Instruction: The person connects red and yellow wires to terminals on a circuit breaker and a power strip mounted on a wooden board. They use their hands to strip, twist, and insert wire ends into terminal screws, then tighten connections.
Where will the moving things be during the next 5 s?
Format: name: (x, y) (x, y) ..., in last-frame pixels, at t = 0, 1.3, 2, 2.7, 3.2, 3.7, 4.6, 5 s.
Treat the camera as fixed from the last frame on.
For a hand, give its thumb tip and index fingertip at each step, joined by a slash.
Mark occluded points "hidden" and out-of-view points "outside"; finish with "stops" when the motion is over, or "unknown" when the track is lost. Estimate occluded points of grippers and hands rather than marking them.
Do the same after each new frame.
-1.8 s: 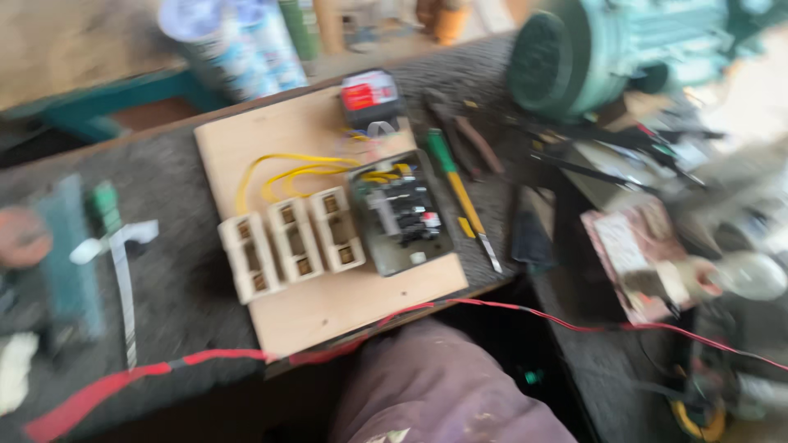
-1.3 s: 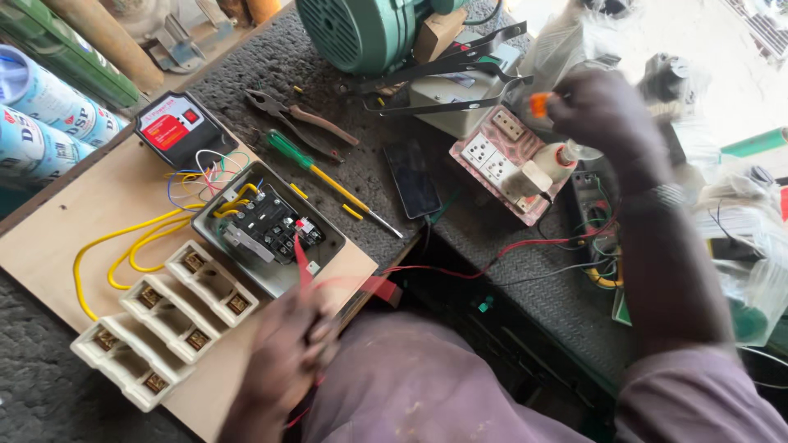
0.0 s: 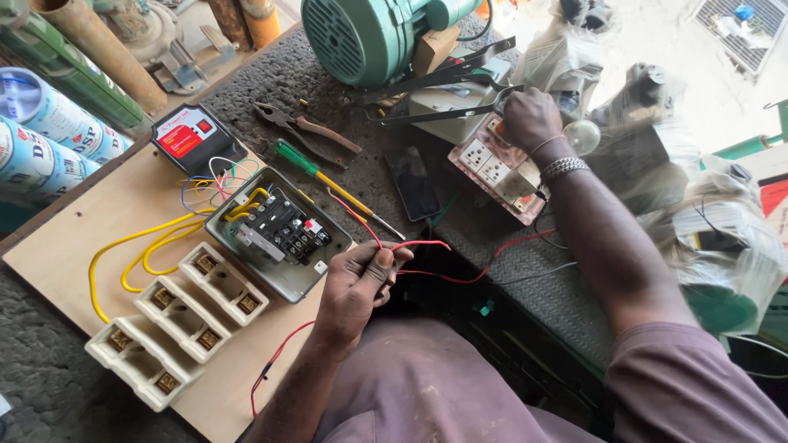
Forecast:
red test wire with orange plug: (425, 273) (431, 273) (451, 260) (454, 253) (443, 251) (421, 243) (419, 263) (415, 264)
left hand: (388, 252)/(408, 261) (401, 248)/(412, 238) (427, 273)/(437, 277) (446, 265)/(452, 243) (433, 250)/(441, 245) (418, 242)/(430, 240) (407, 251)/(415, 254) (400, 257)/(402, 252)
right hand: (513, 117)/(514, 124) (478, 239)/(472, 241) (482, 254)/(481, 257) (464, 254)/(463, 253) (456, 248)/(452, 249) (427, 252)/(428, 253) (511, 206)/(514, 200) (592, 134)/(590, 106)

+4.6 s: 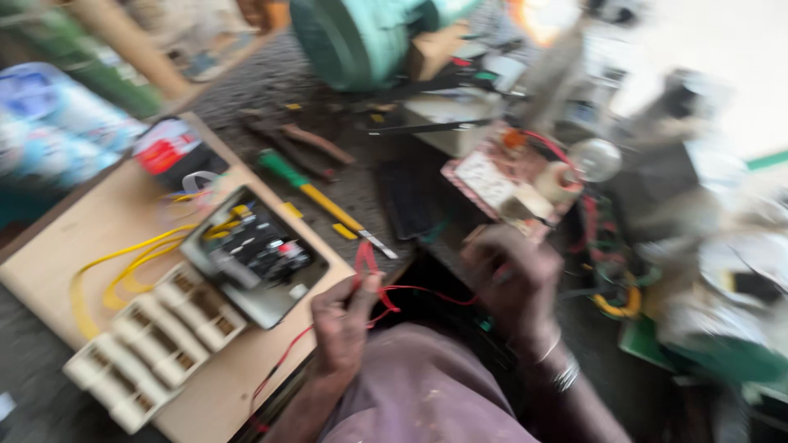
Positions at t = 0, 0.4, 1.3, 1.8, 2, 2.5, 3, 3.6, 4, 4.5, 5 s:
red test wire with orange plug: (388, 293) (384, 294) (379, 300) (341, 299) (334, 305) (344, 310) (321, 317) (274, 389) outside (152, 405) (105, 402)
left hand: (375, 280)/(385, 283) (367, 286)/(372, 280) (366, 286)/(374, 287) (350, 294)/(362, 305) (342, 305)/(354, 300) (354, 308)/(363, 300) (329, 314)/(343, 313) (211, 377)/(238, 349) outside (96, 397)/(97, 373) (8, 414)/(17, 378)
right hand: (479, 247)/(483, 242) (584, 166)/(584, 134) (604, 188)/(613, 172) (367, 325)/(365, 312) (365, 330)/(362, 321) (373, 322)/(369, 320) (348, 332)/(347, 329) (316, 335)/(317, 337) (105, 374)/(106, 368) (197, 351)/(197, 345) (213, 302)/(188, 295)

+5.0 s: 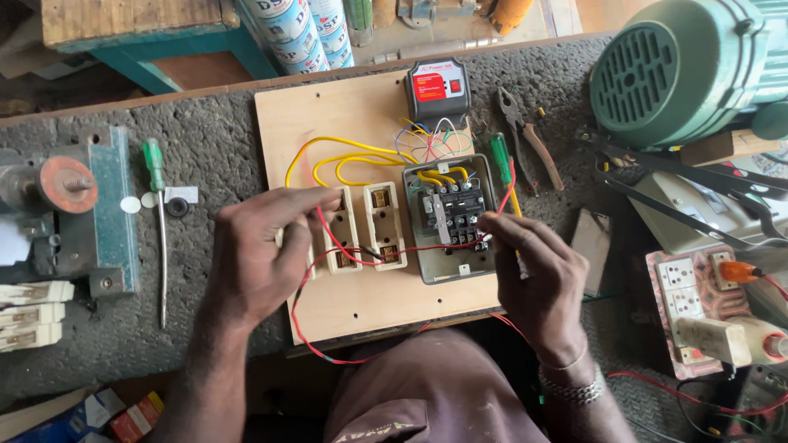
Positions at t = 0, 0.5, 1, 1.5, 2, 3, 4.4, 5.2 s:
red test wire with orange plug: (376, 258) (381, 230) (402, 216) (413, 222) stops
left hand: (303, 214)/(329, 190) (413, 138)/(429, 123) (430, 161)/(443, 145) (428, 177)/(454, 162) (436, 173)/(459, 151) (436, 175)/(465, 172) (440, 173)/(469, 167) (439, 171)/(454, 169)
right hand: (494, 235)/(489, 218) (506, 154)/(504, 142) (506, 153)/(506, 148) (502, 163)/(500, 154) (490, 167)/(486, 156) (469, 159)/(462, 144) stops

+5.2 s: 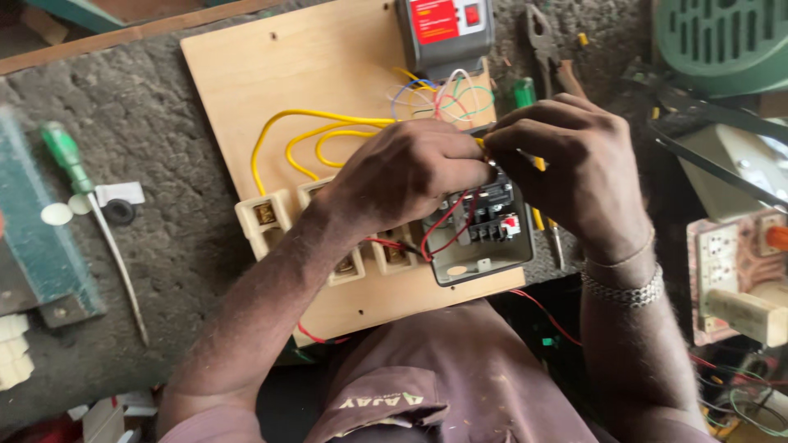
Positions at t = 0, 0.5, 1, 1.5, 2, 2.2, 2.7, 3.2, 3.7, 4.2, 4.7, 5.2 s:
red test wire with orange plug: (421, 252) (420, 255) (420, 256) (413, 258) (408, 256) (413, 259) (410, 260) (403, 260) (404, 259) (424, 264) stops
left hand: (457, 181)/(479, 179) (446, 185)/(480, 179) (439, 185)/(479, 180) (442, 195)/(483, 189) (447, 187)/(483, 184) (452, 177)/(487, 175) (442, 183)/(456, 180) (445, 184)/(455, 180) (445, 187)/(454, 182) (438, 189)/(459, 183) (447, 200)/(469, 193) (465, 193)/(517, 179)
right hand: (496, 157)/(495, 145) (551, 138)/(540, 124) (495, 158)/(486, 130) (494, 170)/(482, 144) (499, 166)/(491, 144) (502, 166)/(497, 147) (516, 184)/(519, 178) (511, 178)/(514, 175) (514, 179)/(519, 172) (543, 179)/(549, 176) (535, 185)/(535, 175) (515, 190)/(519, 173)

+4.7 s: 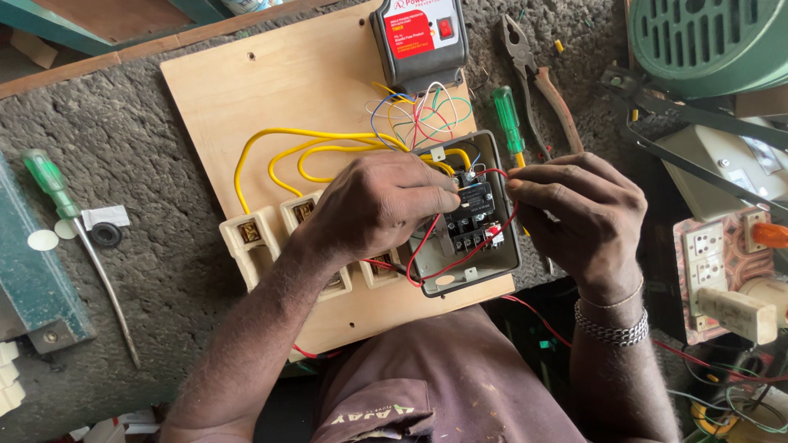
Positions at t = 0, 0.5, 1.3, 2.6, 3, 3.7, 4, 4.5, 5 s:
left hand: (429, 211)/(448, 204) (444, 204)/(491, 189) (448, 210)/(498, 203) (439, 196)/(470, 189) (420, 208)/(450, 202) (451, 209)/(484, 205) (428, 197)/(452, 183) (433, 182)/(450, 176) (438, 187)/(475, 172)
right hand: (512, 194)/(510, 184) (493, 200)/(495, 183) (483, 201)/(479, 176) (482, 202)/(480, 182) (495, 197)/(492, 184) (490, 197)/(488, 183) (495, 195)/(492, 182) stops

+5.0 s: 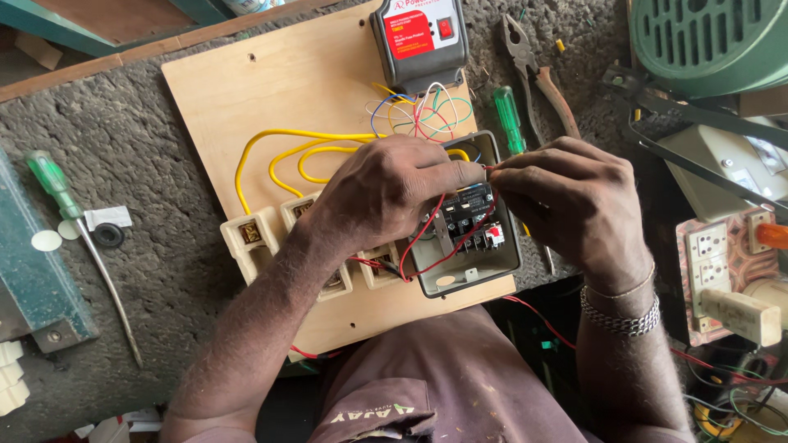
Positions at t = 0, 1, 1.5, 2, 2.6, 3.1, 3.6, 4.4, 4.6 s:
left hand: (439, 187)/(478, 171) (452, 200)/(478, 197) (446, 198)/(484, 193) (447, 194)/(479, 195) (456, 200)/(490, 199) stops
right hand: (499, 193)/(495, 179) (483, 183)/(475, 167) (480, 188)/(478, 170) (489, 184)/(485, 172) (488, 192)/(481, 172) (492, 189)/(487, 174) (488, 189)/(482, 174) stops

